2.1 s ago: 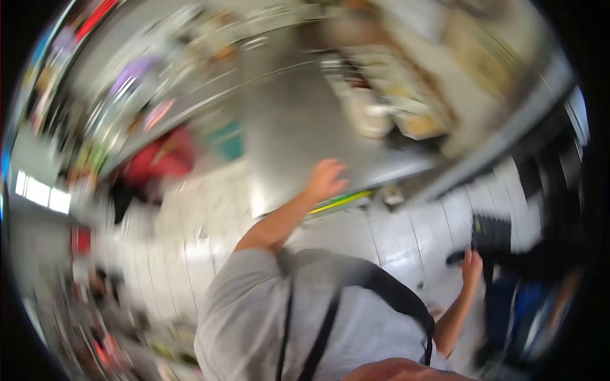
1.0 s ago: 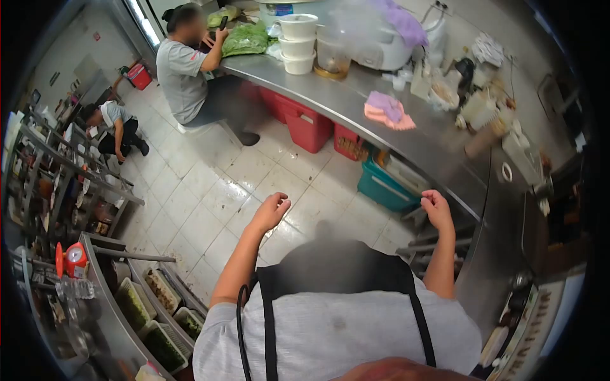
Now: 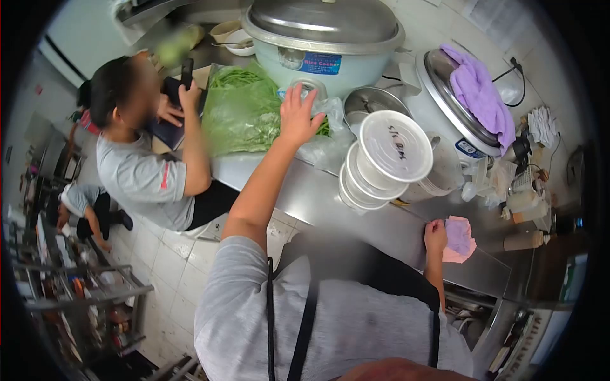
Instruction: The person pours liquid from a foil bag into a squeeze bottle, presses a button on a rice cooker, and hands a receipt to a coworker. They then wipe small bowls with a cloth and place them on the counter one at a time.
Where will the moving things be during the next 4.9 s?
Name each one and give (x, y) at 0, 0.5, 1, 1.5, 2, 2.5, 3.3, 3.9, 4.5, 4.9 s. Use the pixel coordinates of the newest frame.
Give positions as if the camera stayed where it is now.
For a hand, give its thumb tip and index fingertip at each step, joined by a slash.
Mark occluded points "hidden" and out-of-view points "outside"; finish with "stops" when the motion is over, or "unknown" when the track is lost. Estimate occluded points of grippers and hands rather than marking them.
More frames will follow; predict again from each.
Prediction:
pink and purple cloth: (458, 238) (458, 238) (458, 238) (458, 238) (458, 238) (458, 238) (458, 238) (460, 240) (463, 244) (487, 253)
large steel rice cooker lid: (324, 19) (324, 19) (324, 19) (308, 13) (318, 19) (316, 17) (323, 12) stops
left hand: (321, 114)/(314, 91) (319, 125)/(307, 103) (320, 124)/(304, 98) (318, 124)/(303, 98) (318, 124)/(302, 99) (319, 124)/(302, 98) (321, 126)/(305, 100) (311, 125)/(298, 102) (455, 235)/(462, 223) (489, 224)/(491, 217)
right hand: (430, 222)/(433, 226) (433, 220)/(434, 226) (486, 191)/(484, 194) outside outside outside (512, 98)/(514, 95) (462, 256)/(470, 247) (455, 252)/(457, 250) (474, 260)/(477, 258)

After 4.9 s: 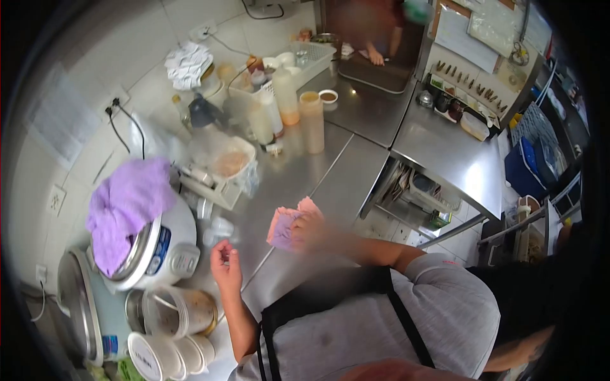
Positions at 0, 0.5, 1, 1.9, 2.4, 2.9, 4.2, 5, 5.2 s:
pink and purple cloth: (291, 224) (313, 191) stops
tall squeeze bottle of brown sauce: (312, 122) (312, 122) (312, 122) (312, 122) (303, 119) (291, 142) (291, 134) (300, 134) (300, 136)
translucent nozzle cap: (274, 149) (274, 149) (272, 144) (343, 70) (328, 67) (312, 99) (309, 95) (309, 96) (310, 100)
left hand: (234, 250)/(227, 242) (280, 152)/(258, 148) (289, 145)/(264, 141) (358, 69)/(331, 60) (348, 80)/(317, 66) (320, 110)/(299, 102) stops
right hand: (296, 244)/(295, 238) (341, 179)/(338, 176) (386, 135)/(386, 135) (352, 63)/(337, 73) (342, 66)/(323, 63) (323, 100)/(307, 99) (325, 96)/(307, 93) (325, 97)/(304, 84) (323, 102)/(303, 97)

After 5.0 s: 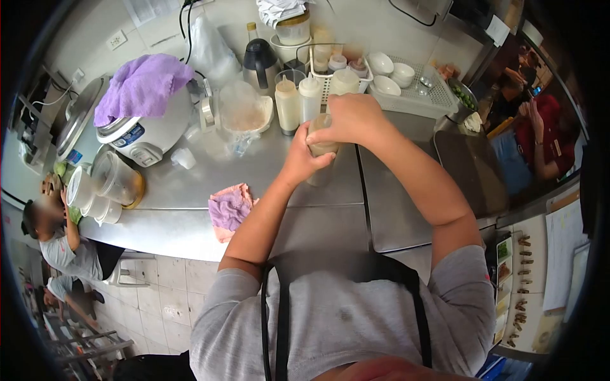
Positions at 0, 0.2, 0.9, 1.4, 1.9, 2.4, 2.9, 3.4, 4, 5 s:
tall squeeze bottle of brown sauce: (320, 150) (319, 152) (319, 141) (315, 152) (318, 154) (320, 173) (326, 167) (338, 170) (380, 116) (355, 29)
translucent nozzle cap: (322, 126) (320, 131) (322, 121) (331, 131) (341, 139) (348, 158) (343, 152) (343, 157) (393, 68) (356, 23)
left hand: (333, 156)/(317, 122) (332, 155)/(318, 119) (334, 148)/(313, 121) (333, 166)/(328, 128) (338, 168)/(335, 118) (329, 184)/(328, 136) (334, 184)/(341, 149) (357, 183)/(347, 151) (308, 157)/(291, 140) (313, 160)/(305, 148)
right hand: (333, 143)/(335, 108) (327, 147)/(321, 121) (314, 138)/(332, 116) (333, 152)/(325, 121) (337, 154)/(338, 134) (342, 178)/(335, 152) (331, 173)/(331, 145) (330, 171)/(333, 154) (382, 90)/(393, 71) (381, 1)/outside

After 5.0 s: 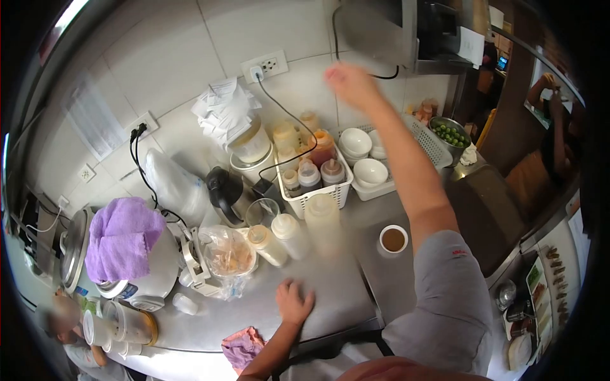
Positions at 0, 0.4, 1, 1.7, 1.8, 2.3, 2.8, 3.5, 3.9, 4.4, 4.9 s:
white printed receipt: hidden hidden (303, 179) (194, 330) (183, 337) (156, 349) (147, 366) (152, 361) (160, 367) outside outside
white printed receipt: hidden hidden (348, 173) (226, 356) (212, 355) (174, 349) (156, 370) (167, 360) (178, 362) (98, 213) hidden
left hand: (312, 293)/(300, 283) (312, 294)/(302, 286) (316, 295)/(312, 283) (193, 339)/(205, 326) (181, 345)/(193, 334) (158, 354)/(162, 348) (148, 371)/(154, 365) (158, 365)/(164, 359) (168, 370)/(172, 362) outside outside
right hand: (331, 82)/(332, 76) outside (382, 199)/(380, 171) (238, 368)/(217, 336) (224, 358)/(209, 323) (195, 354)/(181, 342) (151, 367)/(152, 365) (174, 363)/(170, 354) (189, 364)/(183, 356) (114, 217)/(105, 192) outside

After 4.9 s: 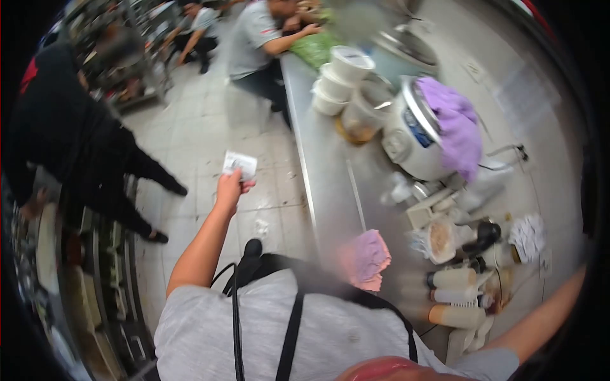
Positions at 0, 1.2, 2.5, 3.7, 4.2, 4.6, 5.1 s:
white printed receipt: (239, 166) (186, 89) (126, 54) hidden hidden hidden hidden
left hand: (239, 169)/(245, 172) (181, 99)/(189, 102) (121, 56)/(125, 55) unknown

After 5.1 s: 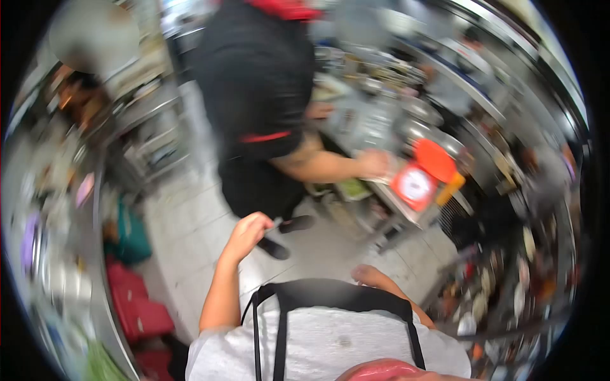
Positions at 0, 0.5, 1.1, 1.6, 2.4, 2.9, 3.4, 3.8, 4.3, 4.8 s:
left hand: (262, 218)/(268, 228) (127, 266)/(132, 268) (135, 230)/(137, 231) (126, 193)/(125, 192) (109, 169)/(104, 165) (160, 114)/(157, 108) (176, 98)/(174, 92) (184, 87)/(182, 83) (190, 79)/(185, 79) (177, 64)/(171, 62)
right hand: (350, 276)/(351, 276) (220, 256)/(222, 254) (189, 213)/(193, 211) (201, 193)/(206, 194) (167, 174)/(173, 175) (234, 158)/(237, 161) (225, 139)/(226, 142) (234, 109)/(234, 111) (219, 77)/(220, 80) (204, 74)/(205, 77)

